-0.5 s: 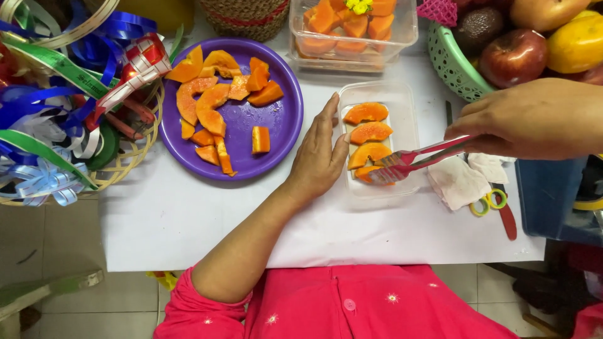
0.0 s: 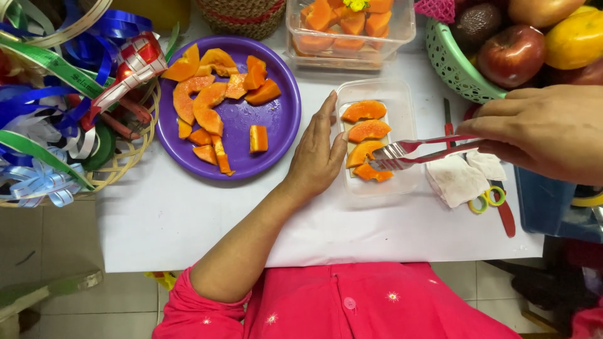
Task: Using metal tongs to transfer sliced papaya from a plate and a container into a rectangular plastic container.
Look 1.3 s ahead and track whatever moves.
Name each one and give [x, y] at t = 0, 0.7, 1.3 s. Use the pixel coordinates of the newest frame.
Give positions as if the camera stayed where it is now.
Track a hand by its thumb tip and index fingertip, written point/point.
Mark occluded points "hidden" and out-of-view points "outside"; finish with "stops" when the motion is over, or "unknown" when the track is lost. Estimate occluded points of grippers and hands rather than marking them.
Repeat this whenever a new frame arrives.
metal tongs: [429, 151] [426, 155] [460, 91]
right hand: [480, 152]/[457, 127] [467, 162]/[442, 135] [495, 135]/[481, 102]

